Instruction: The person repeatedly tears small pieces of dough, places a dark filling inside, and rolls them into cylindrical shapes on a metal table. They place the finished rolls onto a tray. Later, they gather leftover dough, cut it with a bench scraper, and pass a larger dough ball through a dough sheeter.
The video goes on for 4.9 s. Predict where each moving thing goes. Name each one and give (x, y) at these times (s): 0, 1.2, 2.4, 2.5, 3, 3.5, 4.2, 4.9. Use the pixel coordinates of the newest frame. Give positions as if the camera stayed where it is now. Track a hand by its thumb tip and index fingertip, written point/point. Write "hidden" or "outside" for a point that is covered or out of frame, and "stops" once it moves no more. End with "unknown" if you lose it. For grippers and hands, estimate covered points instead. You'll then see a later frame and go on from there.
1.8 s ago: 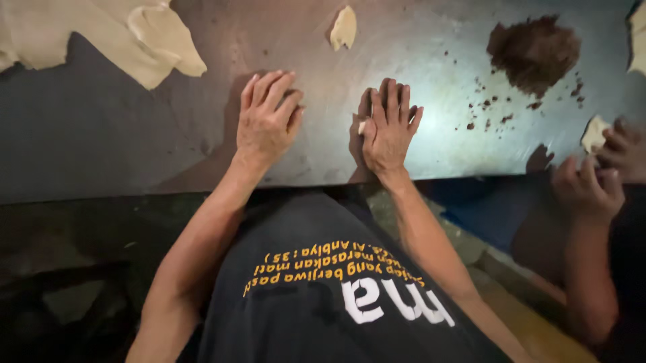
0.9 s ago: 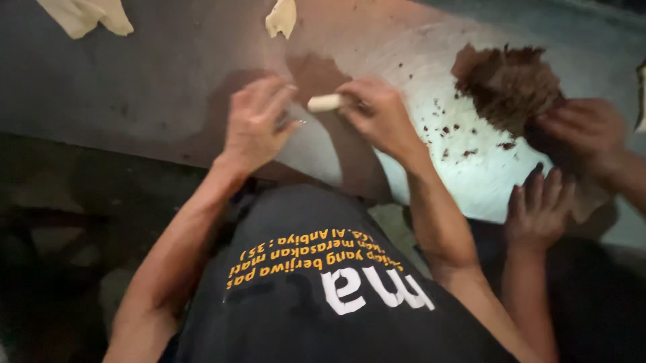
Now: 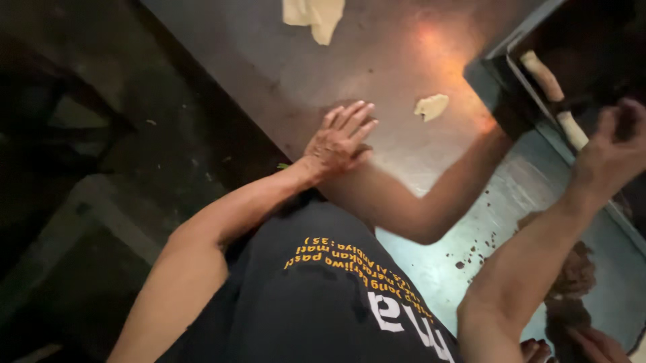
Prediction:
filled dough roll: hidden hidden outside outside (429, 105) (417, 163) (400, 186) (405, 188)
torn dough sheet: (313, 14) outside outside outside outside stops
left hand: (368, 151)/(373, 120) outside outside outside (419, 100)/(421, 103) (442, 125)/(434, 125) (343, 220)/(373, 212) (349, 208)/(376, 199)
right hand: (609, 114)/(615, 100) outside outside outside (443, 111)/(436, 108) (442, 185)/(425, 181) (501, 265)/(518, 258) (442, 216)/(442, 205)

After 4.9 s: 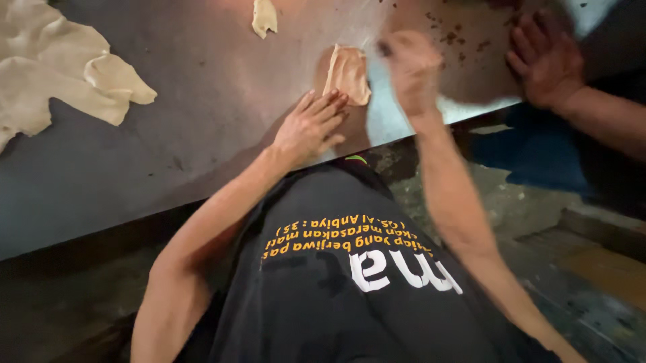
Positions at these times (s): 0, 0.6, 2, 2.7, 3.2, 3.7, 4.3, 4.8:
filled dough roll: (348, 75) (340, 70) (339, 98) (336, 83) (333, 71) outside outside outside
left hand: (342, 138)/(346, 108) (343, 99)/(356, 71) (354, 122)/(356, 105) (330, 113)/(326, 101) (330, 96)/(325, 84) (326, 94)/(319, 77) (324, 93)/(322, 77) (323, 49)/(316, 33)
right hand: (392, 50)/(382, 45) (359, 82)/(358, 72) (370, 87)/(369, 77) (332, 86)/(332, 51) (352, 101)/(338, 82) outside outside outside

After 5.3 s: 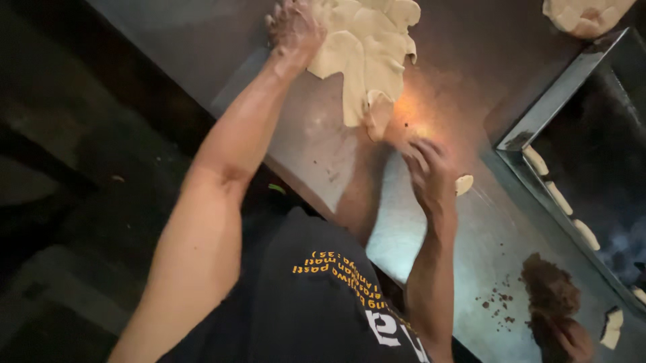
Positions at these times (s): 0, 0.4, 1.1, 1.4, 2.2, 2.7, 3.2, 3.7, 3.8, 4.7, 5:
filled dough roll: hidden hidden (299, 85) (366, 99) (400, 170) (402, 183) (391, 158) (429, 187) (429, 189) (452, 223) (405, 218)
small dough scrap: (463, 185) (463, 185) (463, 185) (463, 185) (415, 165) (420, 221) (428, 297) (434, 262) (435, 255) (444, 197) (444, 197)
torn dough sheet: (363, 52) (366, 57) (334, 39) stops
left hand: (318, 23)/(305, 9) (315, 47)/(311, 41) (305, 76)/(311, 59) (358, 114)/(361, 104) (401, 173)/(397, 160) (412, 182)/(404, 169) (419, 137)/(395, 131) (420, 202)/(424, 188) (418, 199)/(420, 188) (421, 250)/(444, 243) (368, 237)/(402, 223)
right hand: (407, 154)/(413, 141) (319, 83)/(321, 33) (325, 64)/(305, 55) (379, 102)/(375, 105) (408, 159)/(415, 159) (403, 184)/(406, 179) (442, 287)/(436, 283) (438, 197)/(417, 189) (446, 203)/(426, 200) (494, 274)/(522, 274) (493, 273)/(499, 273)

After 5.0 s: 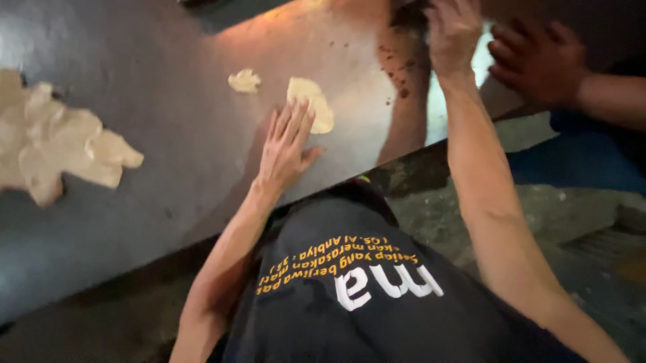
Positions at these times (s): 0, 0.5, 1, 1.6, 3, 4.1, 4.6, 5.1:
filled dough roll: (311, 105) (319, 98) (323, 94) (320, 88) (343, 111) (329, 108) (324, 113) hidden
left hand: (319, 151)/(311, 113) (333, 144)/(319, 104) (328, 151)/(320, 115) (326, 120)/(328, 90) (349, 150)/(349, 132) (265, 128)/(261, 124) (260, 126)/(246, 109) (262, 121)/(246, 106)
right hand: (432, 11)/(433, 4) (440, 53)/(431, 41) (338, 83)/(325, 79) (340, 99)/(333, 89) (363, 106)/(364, 104) (326, 105)/(319, 76) (344, 111)/(327, 100) unknown

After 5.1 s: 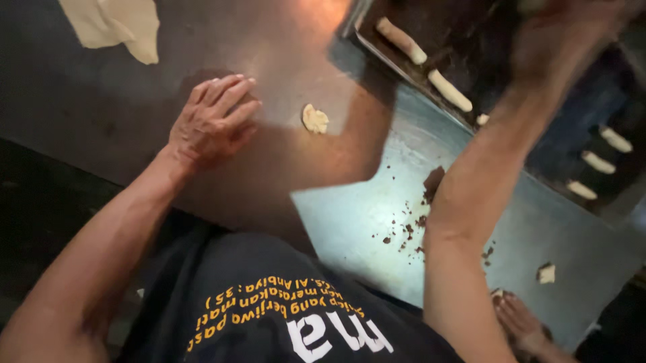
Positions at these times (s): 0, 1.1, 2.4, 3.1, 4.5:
filled dough roll: hidden hidden hidden outside (309, 144)
torn dough sheet: (116, 22) (116, 22) outside outside outside
left hand: (251, 127)/(255, 105) (203, 131)/(206, 118) outside outside (303, 160)/(306, 150)

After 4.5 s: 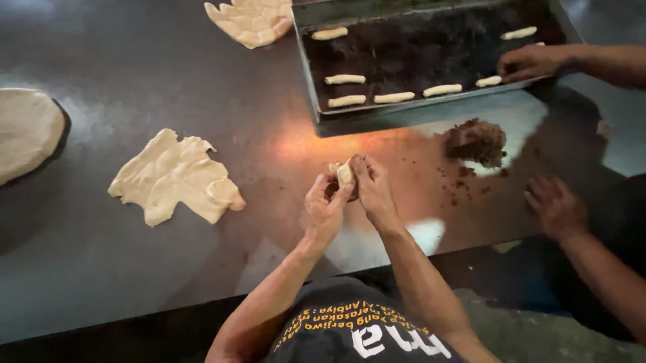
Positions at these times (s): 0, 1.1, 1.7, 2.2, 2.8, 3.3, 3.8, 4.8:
filled dough roll: (344, 174) (365, 188) (326, 210) (331, 210) (332, 207) (337, 208) (340, 217) hidden
left hand: (348, 184)/(345, 180) (358, 160)/(350, 162) (345, 267)/(346, 233) (347, 264)/(344, 230) (325, 221)/(325, 207) (337, 237)/(338, 217) (341, 257)/(339, 233) (330, 236)/(327, 227)
right hand: (357, 159)/(348, 168) (387, 176)/(376, 183) (477, 179)/(483, 163) (487, 178)/(481, 174) (341, 201)/(333, 191) (349, 222)/(342, 212) (351, 234)/(342, 224) (335, 211)/(328, 197)

